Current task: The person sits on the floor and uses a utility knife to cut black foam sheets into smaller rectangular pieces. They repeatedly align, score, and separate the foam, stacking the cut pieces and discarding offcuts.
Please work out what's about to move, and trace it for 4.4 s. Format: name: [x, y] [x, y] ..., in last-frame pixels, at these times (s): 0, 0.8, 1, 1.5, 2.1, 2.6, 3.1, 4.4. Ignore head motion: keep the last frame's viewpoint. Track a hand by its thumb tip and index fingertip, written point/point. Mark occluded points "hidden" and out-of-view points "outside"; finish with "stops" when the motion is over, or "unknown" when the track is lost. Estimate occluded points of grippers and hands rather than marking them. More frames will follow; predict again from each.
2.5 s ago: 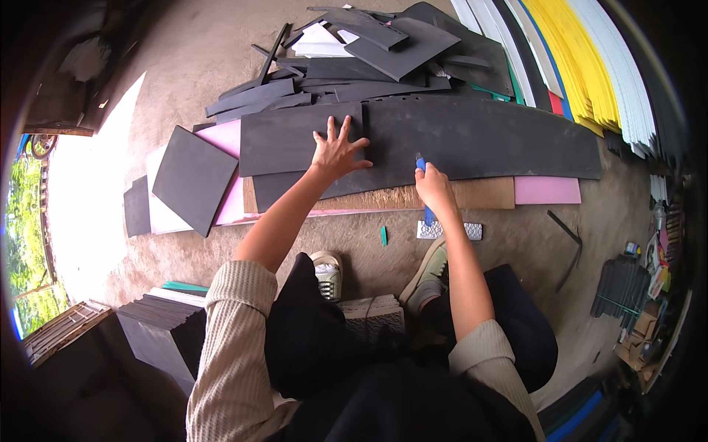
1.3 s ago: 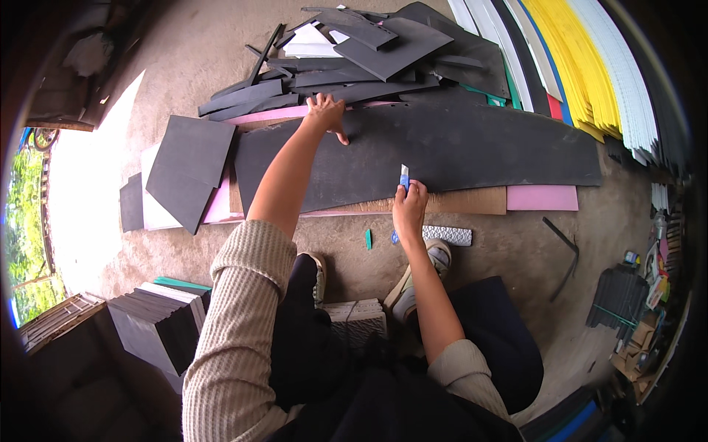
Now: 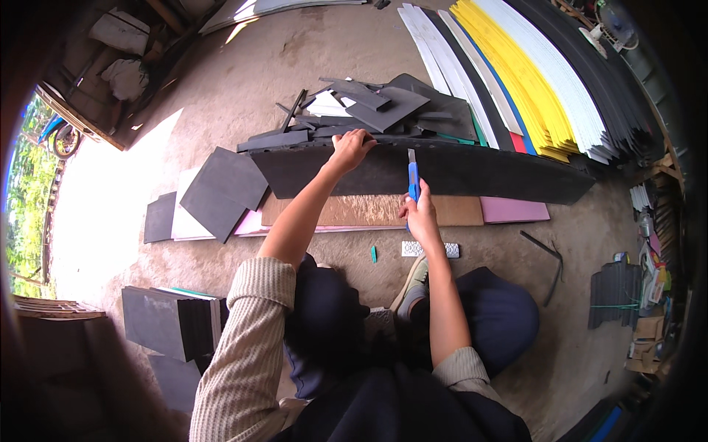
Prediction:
blue utility knife: [414, 183] [388, 170] [388, 165] [387, 164] [386, 160] [385, 161] [388, 166] [388, 188]
left hand: [376, 143]/[370, 140] [378, 146]/[373, 141] [378, 145]/[373, 141] [376, 144]/[371, 140] [376, 146]/[370, 142] [376, 153]/[371, 145] [373, 156]/[367, 144] [379, 164]/[379, 151]
right hand: [407, 200]/[417, 177] [382, 171]/[393, 172] [384, 167]/[394, 170] [382, 165]/[391, 169] [380, 161]/[388, 167] [381, 161]/[387, 165] [383, 166]/[392, 173] [380, 174]/[387, 182]

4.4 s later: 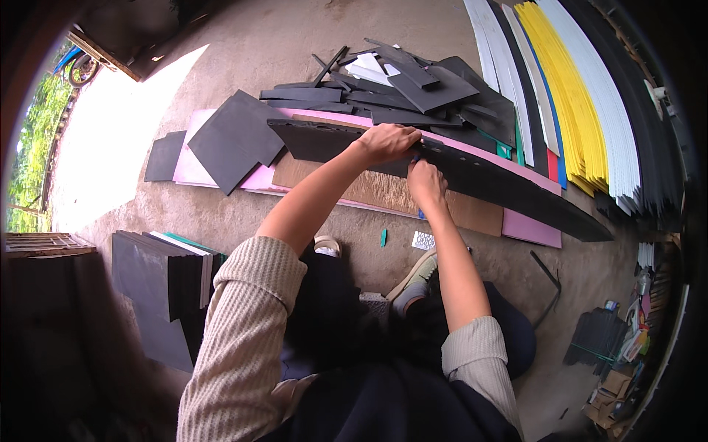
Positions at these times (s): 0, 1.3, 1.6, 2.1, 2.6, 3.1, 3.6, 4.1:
blue utility knife: [418, 177] [415, 191] [405, 201] [400, 217] [493, 212] [509, 190] [416, 154] [376, 136]
long black foam sheet: [437, 164] [436, 175] [432, 174] [430, 173] [498, 169] stops
black foam panel with pitted edge: hidden hidden hidden hidden [359, 104] [348, 127] [348, 160] [332, 166]
left hand: [416, 150]/[419, 136] [420, 150]/[418, 136] [418, 149]/[414, 138] [420, 145]/[416, 135] [359, 50]/[344, 47] [282, 148]/[284, 150] [280, 179]/[263, 176] [231, 149]/[225, 155]
right hand: [413, 161]/[418, 170] [408, 174]/[412, 179] [399, 188]/[401, 190] [398, 206]/[403, 208] [489, 183]/[484, 195] [489, 160]/[496, 168] [408, 153]/[417, 155] [379, 161]/[386, 149]

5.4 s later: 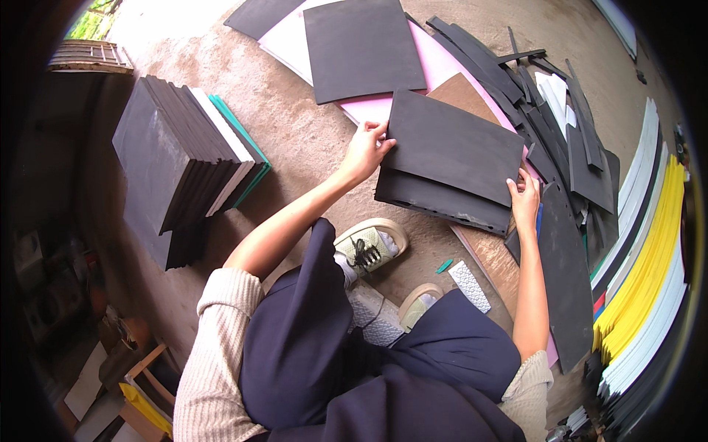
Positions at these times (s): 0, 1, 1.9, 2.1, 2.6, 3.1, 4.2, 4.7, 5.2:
blue utility knife: [539, 219] [539, 219] [539, 219] [539, 219] [539, 219] [539, 219] [498, 205] stops
left hand: [394, 142]/[390, 121] [397, 152]/[393, 123] [397, 151]/[392, 121] [396, 152]/[390, 123] [376, 141]/[376, 107] [486, 171]/[503, 144] [490, 157]/[493, 123] stops
right hand: [507, 181]/[520, 169] [510, 184]/[523, 169] [507, 182]/[519, 167] [507, 183]/[519, 168] [485, 179]/[502, 168] [487, 184]/[510, 175] [468, 202]/[492, 195] [469, 200]/[490, 197] [474, 199]/[490, 197]

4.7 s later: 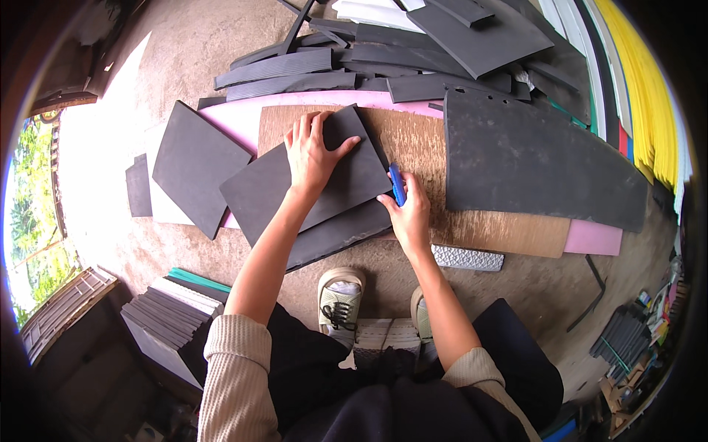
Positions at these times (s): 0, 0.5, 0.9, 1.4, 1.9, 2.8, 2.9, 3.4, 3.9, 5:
blue utility knife: [397, 186] [399, 185] [409, 163] [430, 166] [422, 173] [408, 171] [417, 181] [417, 132] [374, 119] [403, 185]
black foam rectangle template: [306, 176] [307, 177] [307, 178] [300, 178] [294, 191] [298, 189] [302, 184] stops
left hand: [354, 139]/[328, 113] [358, 133]/[329, 113] [295, 163]/[254, 159] [263, 210]/[244, 204] [258, 181]/[245, 144] [370, 164]/[335, 126] [370, 165]/[338, 126] [366, 160]/[350, 122] unknown
right hand: [379, 197]/[396, 175] [382, 193]/[397, 174] [390, 160]/[409, 156] [405, 140]/[421, 141] [400, 151]/[414, 151] [386, 171]/[403, 170] [403, 166]/[411, 160] [419, 121]/[414, 140] [372, 124]/[384, 113] [387, 157]/[399, 159]

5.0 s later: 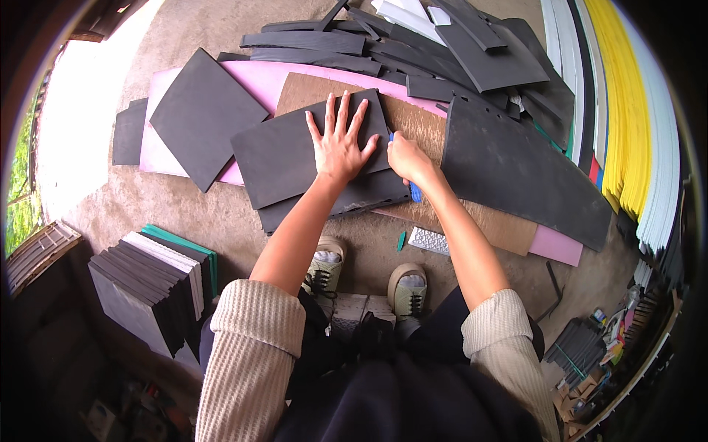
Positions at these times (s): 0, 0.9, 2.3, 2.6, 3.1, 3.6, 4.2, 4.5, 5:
blue utility knife: [404, 167] [412, 219] [408, 210] [422, 224] [401, 161] [410, 156] [557, 161] [523, 169] [480, 165]
black foam rectangle template: [310, 149] [310, 149] [310, 149] [310, 149] [311, 147] [314, 128] [281, 102] [259, 97] [259, 97]
black foam panel with pitted edge: [354, 194] [354, 194] [354, 194] [354, 194] [354, 194] [351, 175] [459, 162] [366, 196] [278, 171]
right hand: [392, 141]/[399, 146] [409, 213]/[415, 211] [400, 187]/[408, 188] [410, 196]/[416, 198] [393, 149]/[406, 145] [394, 149]/[405, 134] [534, 149]/[558, 131] [505, 155]/[527, 146] [466, 176]/[492, 132]

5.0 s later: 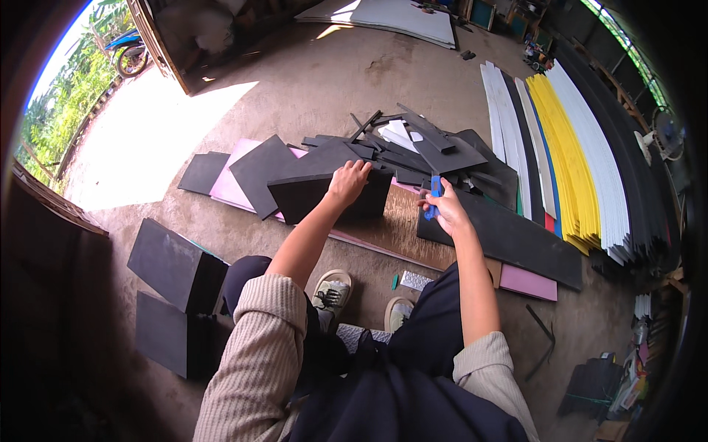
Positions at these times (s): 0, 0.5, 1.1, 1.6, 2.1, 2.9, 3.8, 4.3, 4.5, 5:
blue utility knife: [434, 194] [410, 197] [398, 196] [394, 197] [393, 212] [395, 220] [389, 244] [382, 249] [393, 251] [466, 178]
black foam panel with pitted edge: [329, 196] [327, 197] [329, 195] [329, 195] [328, 194] [330, 191] [333, 188] [333, 190] [335, 196] [354, 184]
left hand: [367, 183]/[368, 168] [387, 182]/[384, 171] [388, 176]/[380, 171] [388, 181]/[381, 175] [384, 186]/[377, 174] [391, 189]/[384, 175] [392, 191]/[383, 180] [391, 192]/[382, 181] [395, 194]/[389, 183] [351, 131]/[335, 123]
right hand: [426, 197]/[438, 179] [400, 199]/[409, 199] [393, 197]/[402, 195] [390, 196]/[398, 199] [389, 202]/[395, 206] [386, 206]/[391, 211] [378, 229]/[380, 240] [376, 246]/[383, 249] [385, 238]/[391, 242] [456, 166]/[458, 174]

